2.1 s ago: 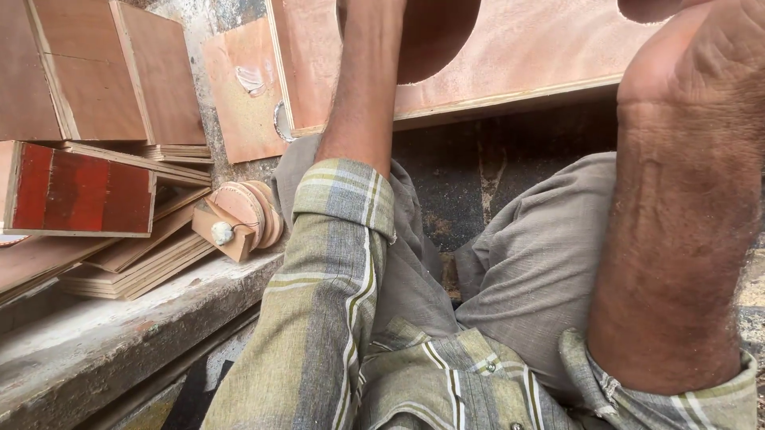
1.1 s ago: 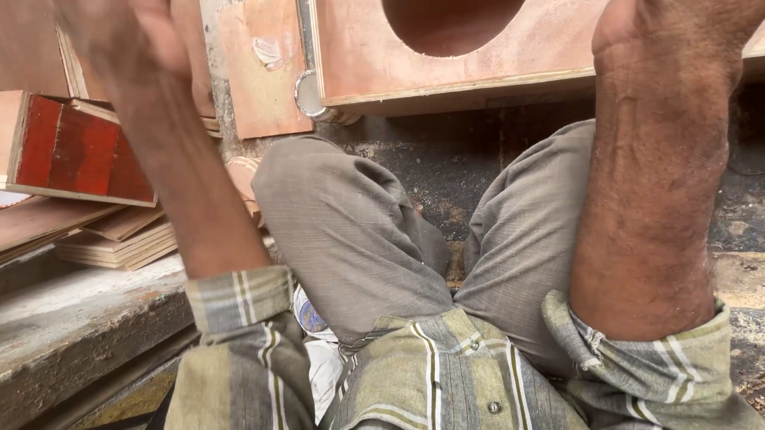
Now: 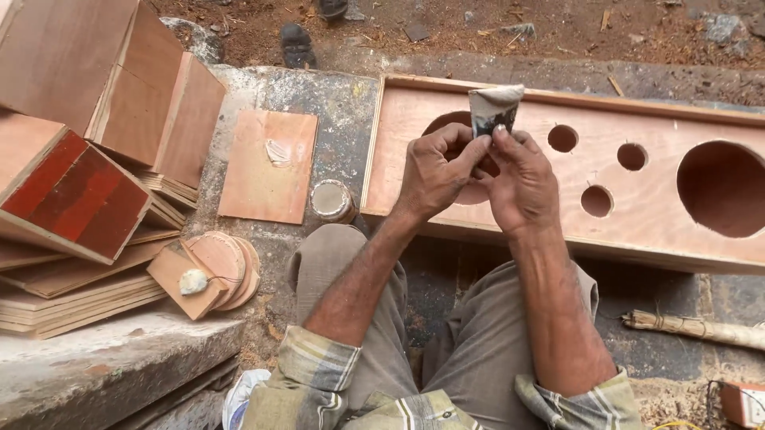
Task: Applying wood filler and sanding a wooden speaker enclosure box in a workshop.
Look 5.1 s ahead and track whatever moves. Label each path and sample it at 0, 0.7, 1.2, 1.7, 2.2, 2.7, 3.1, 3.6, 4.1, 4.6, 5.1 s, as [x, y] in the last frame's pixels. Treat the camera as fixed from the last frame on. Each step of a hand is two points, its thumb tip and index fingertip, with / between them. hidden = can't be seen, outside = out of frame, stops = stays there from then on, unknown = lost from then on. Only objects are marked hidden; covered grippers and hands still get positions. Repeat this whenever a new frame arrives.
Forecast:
metal putty scraper blade: [494, 111] [335, 58] [316, 69] [312, 69] [315, 74] [315, 74] [322, 73] [321, 76] [382, 79] [401, 82] [402, 66]
left hand: [485, 140]/[486, 144] [359, 81]/[361, 102] [327, 88]/[333, 105] [324, 87]/[329, 104] [326, 91]/[332, 108] [327, 88]/[334, 106] [332, 85]/[340, 102] [330, 87]/[338, 103] [384, 101]/[389, 114] [332, 123]/[317, 119] [342, 132]/[328, 127]
right hand: [504, 134]/[506, 130] [445, 138]/[448, 82] [384, 125]/[403, 95] [439, 112]/[436, 65] [436, 107]/[411, 85] [454, 100]/[422, 88] [459, 108]/[424, 76] [449, 99]/[412, 58] [394, 88]/[396, 74] [411, 80]/[409, 83] [411, 71]/[409, 79]

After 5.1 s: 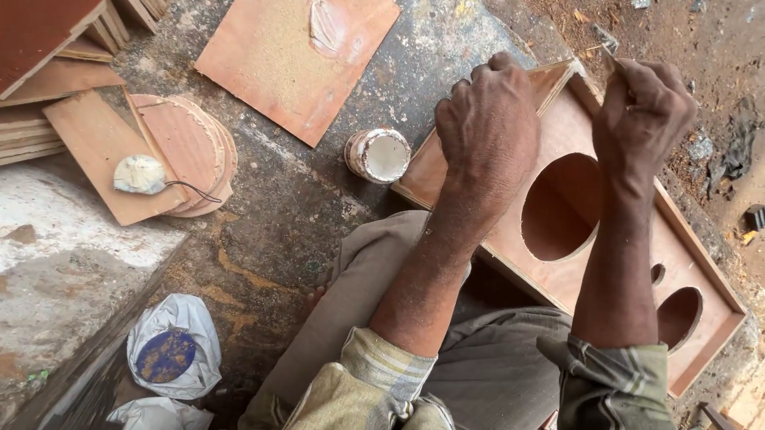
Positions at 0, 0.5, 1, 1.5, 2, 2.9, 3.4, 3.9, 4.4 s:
metal putty scraper blade: [611, 60] [574, 56] [638, 92] [583, 92] [697, 54] hidden hidden hidden hidden
left hand: [512, 94]/[494, 68] [518, 82]/[495, 60] [513, 79]/[488, 54] [516, 78]/[491, 56] [549, 94]/[532, 76] [557, 29]/[561, 50] [538, 20]/[552, 40] [540, 21]/[552, 45] [566, 25]/[558, 51]
right hand: [616, 75]/[602, 80] [608, 33]/[600, 42] [644, 96]/[633, 92] [612, 101]/[596, 99] [663, 75]/[672, 58] [536, 111]/[572, 72] [527, 128]/[553, 61] [570, 155]/[577, 121] [581, 115]/[591, 72]

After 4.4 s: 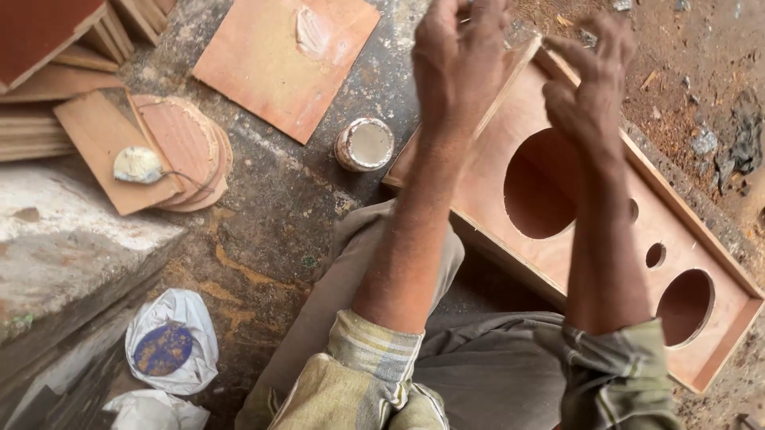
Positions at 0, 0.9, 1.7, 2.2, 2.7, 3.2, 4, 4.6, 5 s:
metal putty scraper blade: hidden [620, 39] [709, 89] outside [502, 30] [524, 19] [554, 20] [657, 84] hidden
left hand: outside/[504, 12] [593, 48]/[575, 70] [661, 121]/[644, 127] [537, 28]/[523, 36] [498, 47]/[491, 58] [524, 32]/[519, 43] [539, 44]/[530, 58] [630, 108]/[616, 108] [572, 78]/[559, 86]
right hand: [548, 78]/[553, 36] [630, 125]/[738, 30] [661, 161]/[730, 102] [582, 175]/[619, 112] [531, 96]/[544, 39] [527, 109]/[527, 77] [507, 176]/[493, 144] [615, 132]/[647, 83] [601, 191]/[616, 141]

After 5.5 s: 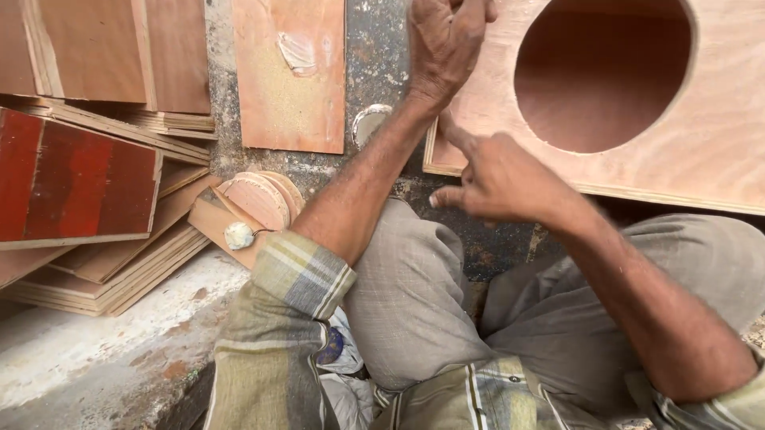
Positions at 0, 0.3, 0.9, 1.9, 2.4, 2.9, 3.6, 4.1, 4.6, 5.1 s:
left hand: outside/[482, 12] outside/[480, 10] outside/[473, 21] outside outside outside/[760, 119] [643, 167]/[609, 108] [614, 201]/[603, 138] [604, 185]/[585, 137] [593, 171]/[587, 145]
right hand: [434, 201]/[445, 112] [439, 170]/[454, 113] [445, 206]/[434, 155] [507, 214]/[519, 170] outside outside outside outside outside outside

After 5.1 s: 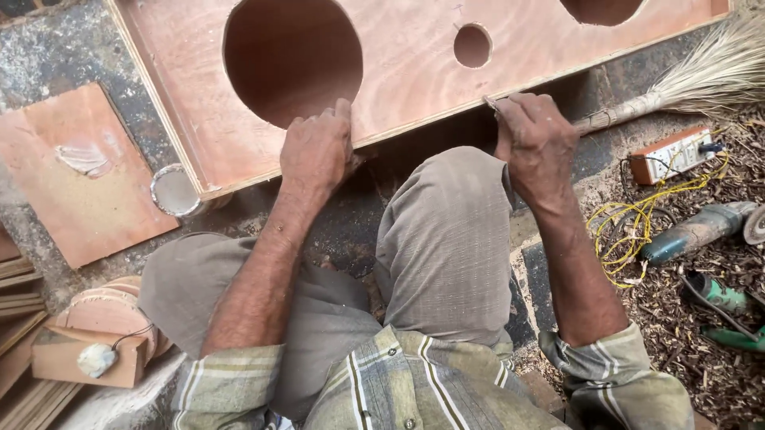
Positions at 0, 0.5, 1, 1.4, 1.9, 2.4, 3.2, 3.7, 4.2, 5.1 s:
metal putty scraper blade: [491, 105] [572, 92] [523, 89] [625, 58] [629, 56] [648, 57] [627, 58] [579, 97] [590, 119] [607, 151]
left hand: [360, 143]/[339, 128] [347, 129]/[340, 128] [360, 151]/[336, 125] [347, 139]/[330, 125] [354, 140]/[333, 120] [359, 152]/[336, 118] [356, 155]/[332, 124] [355, 148]/[334, 116] [354, 147]/[332, 119] [345, 152]/[331, 113]
right hand: [518, 101]/[517, 101] [574, 101]/[578, 88] [546, 90]/[541, 92] [618, 73]/[615, 62] [664, 49]/[646, 53] [630, 72]/[626, 62] [605, 77]/[593, 72] [608, 72]/[592, 73] unknown

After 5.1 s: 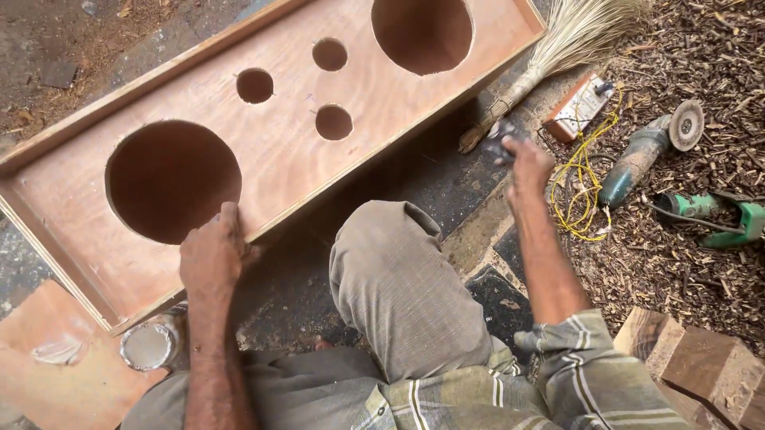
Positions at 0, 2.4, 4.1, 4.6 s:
left hand: [259, 247]/[230, 221] [260, 253]/[230, 226] outside [207, 378]/outside
right hand: [518, 132]/[521, 126] [566, 46]/[566, 31] [334, 159]/[309, 157] unknown

